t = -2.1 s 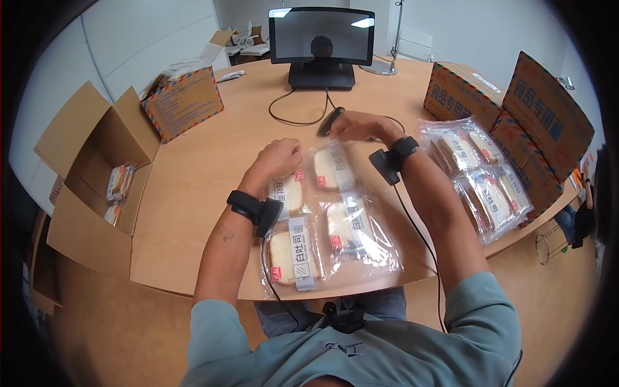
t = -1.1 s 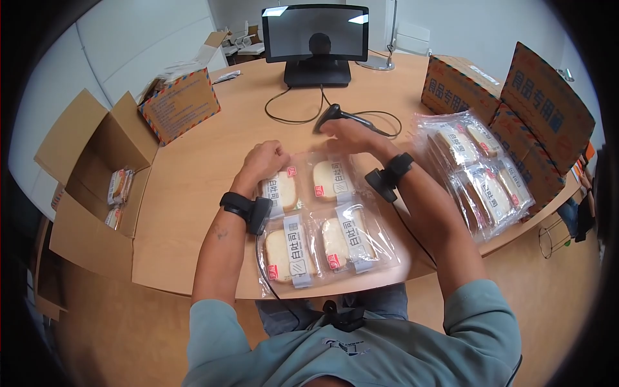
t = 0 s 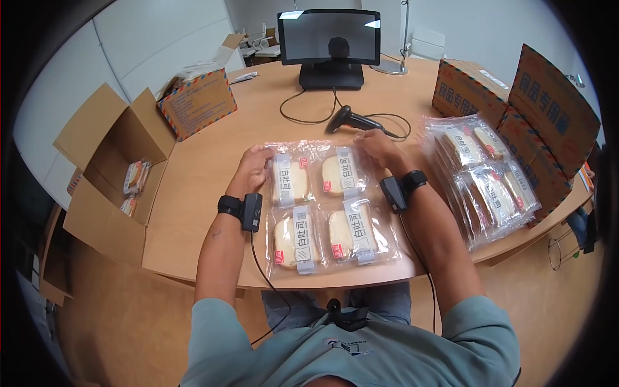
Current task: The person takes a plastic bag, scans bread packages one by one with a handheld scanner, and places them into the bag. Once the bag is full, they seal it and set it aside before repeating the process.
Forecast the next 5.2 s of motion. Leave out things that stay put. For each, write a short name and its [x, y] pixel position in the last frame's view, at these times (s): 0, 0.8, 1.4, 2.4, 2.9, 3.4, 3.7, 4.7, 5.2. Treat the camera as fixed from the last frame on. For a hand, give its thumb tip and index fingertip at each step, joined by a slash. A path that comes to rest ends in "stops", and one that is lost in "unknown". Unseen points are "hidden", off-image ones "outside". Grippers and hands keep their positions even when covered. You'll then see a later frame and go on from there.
clear zip bag: [327, 205] [316, 176] [305, 140] [512, 141] [495, 165] [486, 168] [487, 171] [489, 165] [489, 165]
bunch of four wrapped bread slices: [321, 208] [314, 180] [305, 145] [506, 143] [496, 167] [486, 168] [487, 171] [492, 163] [492, 163]
left hand: [274, 149]/[274, 149] [256, 114]/[260, 115] [203, 85]/[207, 80] outside [449, 103]/[449, 107] [430, 109]/[411, 100] [454, 123]/[437, 112] [330, 159]/[333, 163] [326, 156]/[330, 157]
right hand: [354, 138]/[356, 149] [358, 106]/[354, 110] [383, 61]/[381, 58] unknown

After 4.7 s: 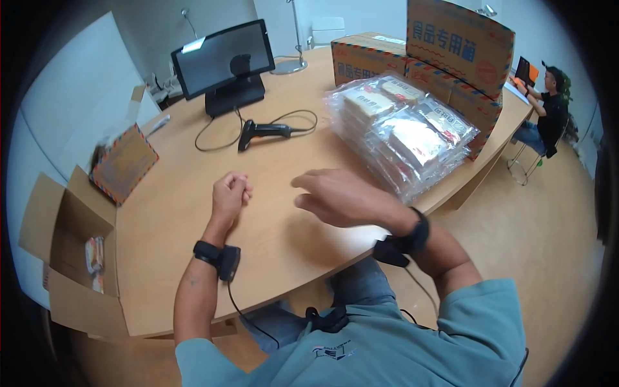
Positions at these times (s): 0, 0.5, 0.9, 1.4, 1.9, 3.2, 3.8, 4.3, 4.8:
clear zip bag: [401, 121] [401, 121] [401, 121] [399, 120] [400, 109] [160, 218] [149, 226] [137, 222] [104, 189]
bunch of four wrapped bread slices: [403, 118] [403, 118] [403, 119] [402, 121] [402, 112] [167, 217] [160, 220] [147, 218] [125, 209]
left hand: [243, 176]/[249, 178] [240, 174]/[245, 173] [307, 128]/[310, 136] [339, 88]/[339, 97] [337, 74]/[336, 76] [116, 213]/[115, 213] [158, 273]/[148, 268] [137, 263]/[133, 264] [52, 187]/[56, 187]
right hand: [300, 200]/[296, 182] [265, 166]/[266, 167] [343, 108]/[345, 111] [432, 96]/[442, 101] [436, 80]/[442, 87] [168, 186]/[175, 184] [188, 196]/[179, 186] [142, 192]/[142, 187] [111, 139]/[117, 134]

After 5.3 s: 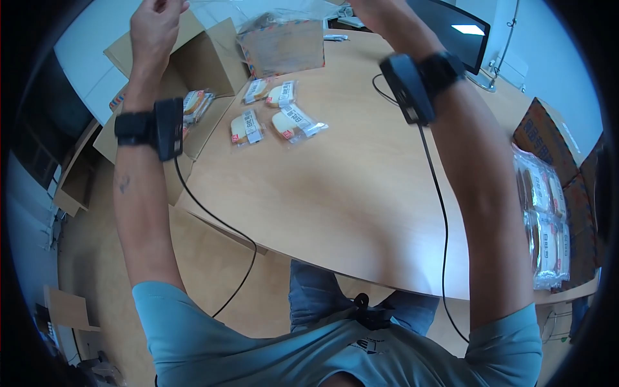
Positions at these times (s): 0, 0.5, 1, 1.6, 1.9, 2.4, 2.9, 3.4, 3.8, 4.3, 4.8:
clear zip bag: [266, 29] [421, 185] [421, 185] [415, 215] [406, 214] [406, 215] [412, 218] [417, 218] stops
left hand: outside [344, 236]/[352, 228] [347, 254]/[344, 220] [357, 266]/[359, 233] [355, 240]/[362, 211] [447, 202]/[459, 179] [459, 196]/[460, 163] [455, 188]/[459, 156] [383, 194]/[389, 161] [453, 176]/[454, 152] [514, 151]/[511, 156]
right hand: outside [476, 253]/[474, 243] [472, 265]/[473, 254] [475, 262]/[477, 256] [461, 251]/[465, 236] [465, 263]/[473, 244] [469, 274]/[478, 259] [451, 284]/[461, 259] [432, 293]/[442, 255] [562, 271]/[565, 264] [572, 262]/[570, 271]

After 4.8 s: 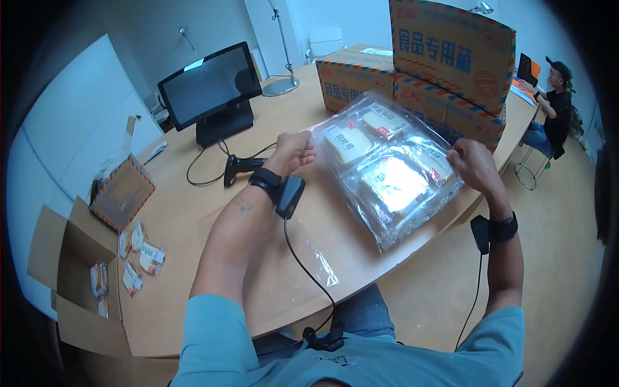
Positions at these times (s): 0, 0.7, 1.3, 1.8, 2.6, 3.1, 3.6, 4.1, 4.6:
clear zip bag: [385, 160] [374, 150] [165, 221] [145, 262] [118, 261] [92, 233] [82, 238] [106, 261] [169, 288]
bunch of four wrapped bread slices: [387, 158] [379, 147] [181, 204] [155, 257] [131, 249] [121, 237] [134, 252] stops
left hand: [308, 134]/[311, 138] [286, 115]/[291, 116] [103, 217]/[106, 214] [103, 254]/[105, 258] [106, 287]/[105, 287] [50, 230]/[54, 231] [32, 228]/[29, 224] [93, 314]/[96, 299] [164, 340]/[156, 327]
right hand: [453, 152]/[462, 158] [454, 135]/[457, 141] [197, 159]/[204, 157] [154, 238]/[160, 235] [133, 229]/[132, 225] [88, 180]/[90, 181] [67, 145]/[70, 149] [111, 209]/[134, 209] [175, 257]/[182, 259]

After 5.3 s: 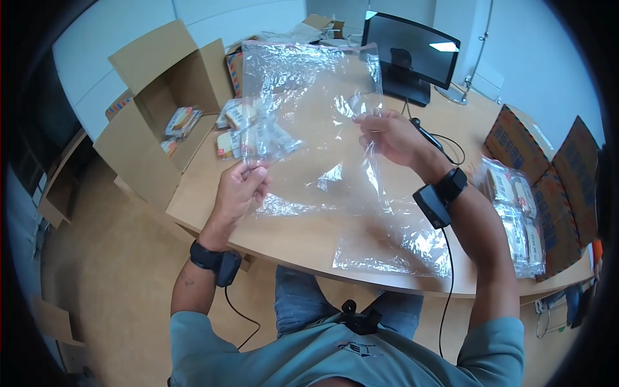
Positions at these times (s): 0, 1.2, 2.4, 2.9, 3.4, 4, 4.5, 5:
clear zip bag: [311, 131] [378, 132] [405, 165] [407, 198] [399, 220] [405, 214] [406, 213] [399, 217]
left hand: [265, 170]/[266, 168] [320, 165]/[321, 156] [389, 58]/[383, 52] [363, 159]/[362, 133] [371, 296]/[367, 244] [370, 283]/[374, 247] [359, 279]/[368, 252] [342, 170]/[334, 159]
right hand: [361, 119]/[356, 121] [447, 199]/[443, 198] [467, 199]/[466, 207] [471, 251]/[471, 252] [473, 250]/[476, 246] [466, 253]/[469, 245] [451, 264]/[458, 250] [455, 234]/[458, 228]

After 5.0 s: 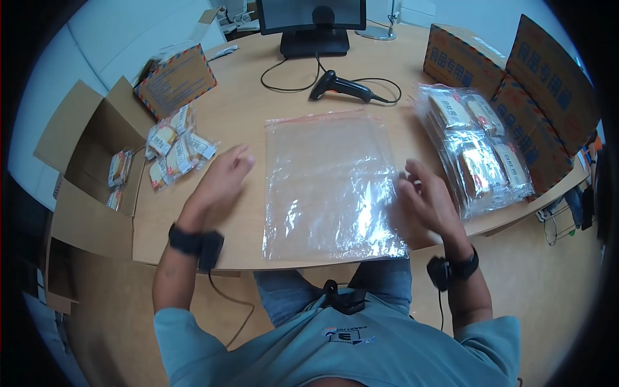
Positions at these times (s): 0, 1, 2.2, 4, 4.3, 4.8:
clear zip bag: [476, 143] [476, 143] [476, 143] [386, 64] [193, 101] [138, 126]
left hand: [252, 160]/[247, 150] [279, 259]/[276, 217] [297, 150]/[286, 124] [276, 20]/[280, 14] [135, 120]/[137, 116] [119, 151]/[120, 151]
right hand: [403, 184]/[407, 174] [401, 207]/[405, 183] [383, 226]/[393, 192] [480, 59]/[479, 72] [251, 34]/[263, 32] [135, 86]/[150, 69]

